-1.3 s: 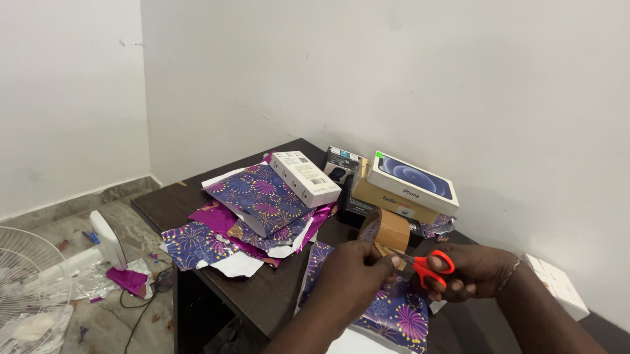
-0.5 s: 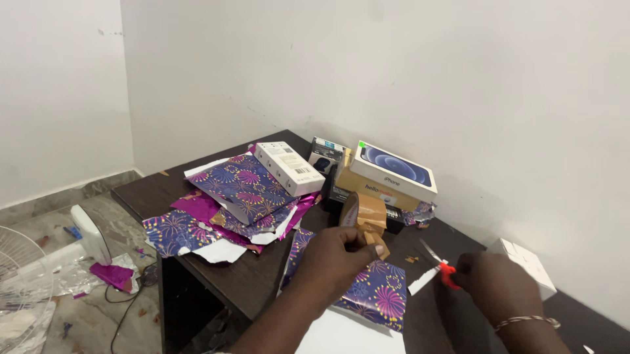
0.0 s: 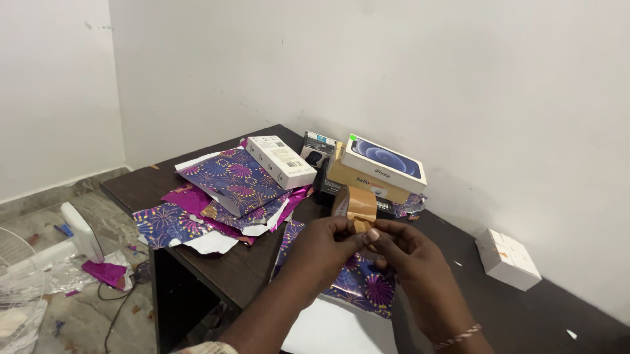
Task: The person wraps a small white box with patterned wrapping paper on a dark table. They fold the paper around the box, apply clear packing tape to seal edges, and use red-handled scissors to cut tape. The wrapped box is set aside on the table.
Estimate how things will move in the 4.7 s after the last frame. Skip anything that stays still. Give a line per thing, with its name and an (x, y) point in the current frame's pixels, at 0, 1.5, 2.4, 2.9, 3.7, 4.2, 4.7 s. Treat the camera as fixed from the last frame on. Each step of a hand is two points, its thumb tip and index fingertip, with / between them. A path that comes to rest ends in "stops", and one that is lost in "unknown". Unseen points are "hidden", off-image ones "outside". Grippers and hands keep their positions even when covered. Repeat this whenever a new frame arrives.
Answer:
box in purple patterned wrapping paper: (340, 274) (335, 263) (332, 262) (329, 263) (335, 263) (334, 265) (338, 268)
short strip of brown tape: (363, 230) (342, 290) (329, 297) (330, 298) (339, 298) stops
left hand: (372, 236)/(366, 241) (325, 288)/(327, 273) (324, 293)/(321, 273) (323, 293)/(320, 274) (327, 297)/(316, 278) (326, 303)/(316, 280) (324, 303)/(319, 279)
right hand: (372, 234)/(372, 227) (360, 290)/(365, 252) (340, 305)/(361, 239) (335, 300)/(366, 270) (359, 305)/(369, 264) (341, 301)/(368, 257) (353, 308)/(370, 253)

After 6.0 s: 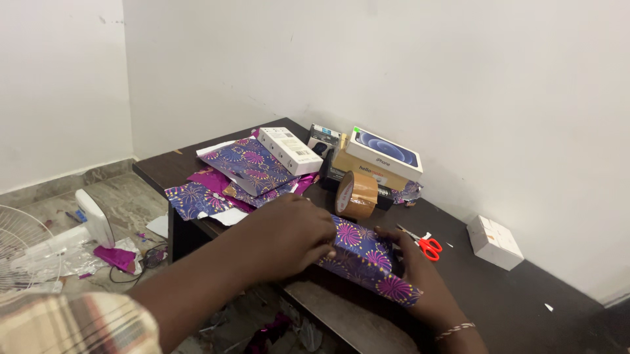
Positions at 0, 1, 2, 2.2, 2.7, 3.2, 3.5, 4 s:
box in purple patterned wrapping paper: (354, 256) (342, 258) (353, 252) (356, 254) (357, 255) (357, 254) (368, 261) (383, 268)
left hand: (333, 256)/(323, 247) (322, 240)/(323, 216) (326, 221)/(312, 197) (333, 235)/(300, 220) (328, 231)/(307, 215) (324, 231)/(308, 195) (327, 227)/(313, 209) (319, 256)/(328, 228)
right hand: (365, 274)/(377, 233) (378, 256)/(385, 242) (388, 250)/(401, 234) (394, 253)/(409, 236) (391, 258)/(415, 243) (406, 263)/(425, 248) (424, 252)/(433, 252) (452, 256)/(442, 264)

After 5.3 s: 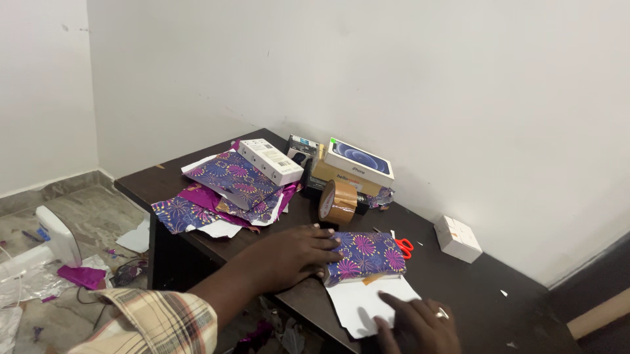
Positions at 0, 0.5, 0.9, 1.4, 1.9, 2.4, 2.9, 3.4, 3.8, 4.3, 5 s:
box in purple patterned wrapping paper: (363, 258) (364, 256) (367, 257) (373, 271) (374, 271) (365, 270) (361, 264) (351, 262) (346, 256) stops
left hand: (322, 273)/(339, 258) (325, 274)/(341, 259) (324, 277)/(346, 266) (329, 290)/(342, 268) (344, 295)/(337, 269) (341, 276)/(335, 257) (328, 263)/(330, 227) (318, 247)/(317, 221) (328, 245)/(300, 217) (329, 238)/(302, 224) (330, 243)/(309, 223)
right hand: (382, 327)/(386, 300) (385, 329)/(374, 312) (386, 332)/(373, 316) (394, 313)/(382, 293) (365, 262)/(368, 247) (358, 265)/(372, 224) (396, 226)/(404, 232) (406, 240)/(395, 261) (388, 252)/(387, 264) (381, 260)/(382, 269) (379, 251)/(396, 247)

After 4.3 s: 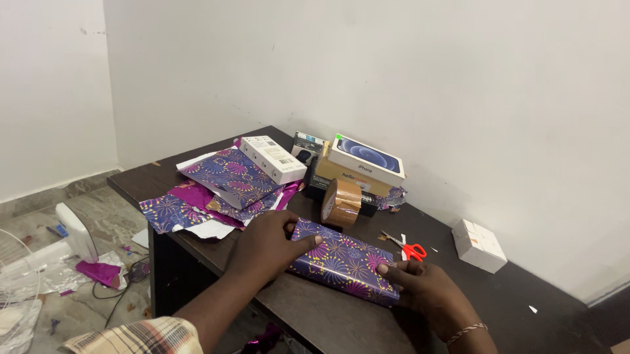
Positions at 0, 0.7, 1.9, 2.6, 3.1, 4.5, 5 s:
brown packing tape roll: (342, 203) (342, 203) (342, 203) (341, 198) (351, 199) (357, 201) (363, 202)
left hand: (321, 241)/(295, 225) (323, 246)/(303, 224) (325, 182)/(320, 181) (341, 197)/(331, 187) (361, 209)/(345, 180) (367, 217)/(365, 187) (374, 213)/(368, 185)
right hand: (382, 267)/(385, 276) (379, 256)/(399, 253) (361, 263)/(349, 255) (355, 213)/(353, 200) (365, 203)/(366, 199) (372, 211)/(372, 202) (376, 210)/(376, 203)

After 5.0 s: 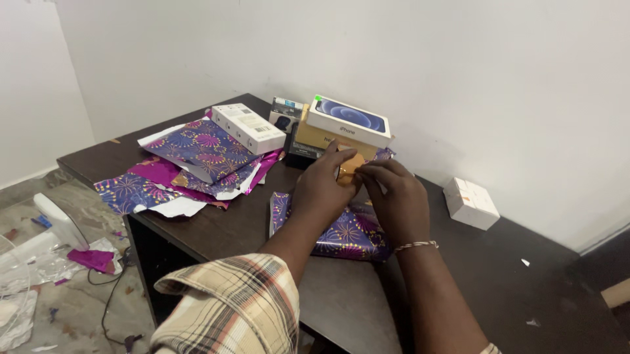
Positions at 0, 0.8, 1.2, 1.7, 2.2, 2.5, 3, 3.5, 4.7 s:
red-handled scissors: (401, 212) (401, 212) (401, 212) (401, 212) (401, 212) (401, 212) (396, 214) (409, 176) (382, 188)
left hand: (360, 180)/(353, 149) (357, 188)/(355, 153) (357, 193)/(357, 153) (357, 195)/(354, 159) (361, 185)/(349, 174) (358, 186)/(352, 178) (362, 182)/(355, 178) (360, 182)/(355, 176) (363, 181)/(361, 174)
right hand: (362, 177)/(361, 169) (368, 176)/(364, 172) (371, 172)/(369, 170) (372, 172)/(369, 166) (372, 184)/(371, 165) (397, 185)/(397, 178) (406, 229)/(412, 222) (405, 192)/(408, 188) (387, 208)/(399, 186)

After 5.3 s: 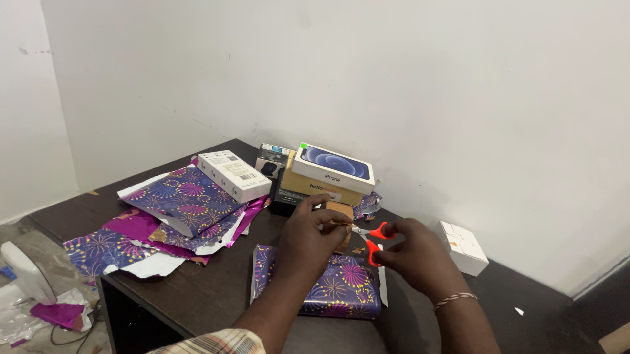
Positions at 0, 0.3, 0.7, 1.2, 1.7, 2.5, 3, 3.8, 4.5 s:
red-handled scissors: (368, 237) (365, 238) (364, 238) (373, 246) (384, 243) (371, 246) hidden hidden hidden
short strip of brown tape: (342, 222) (340, 223) (340, 224) (340, 223) (347, 227) (344, 229) (344, 230) (340, 241) (318, 258)
left hand: (349, 228)/(347, 223) (348, 229)/(346, 223) (349, 228)/(348, 221) (348, 227)/(347, 213) (347, 237)/(340, 205) (344, 234)/(320, 198) (342, 235)/(315, 195) (318, 199)/(310, 200) (299, 196)/(300, 201)
right hand: (374, 254)/(387, 235) (372, 254)/(383, 237) (371, 252)/(380, 238) (382, 261)/(390, 244) (395, 259)/(402, 247) (379, 228)/(391, 230) (363, 232)/(360, 247) (354, 243)/(348, 240) (326, 256)/(342, 255)

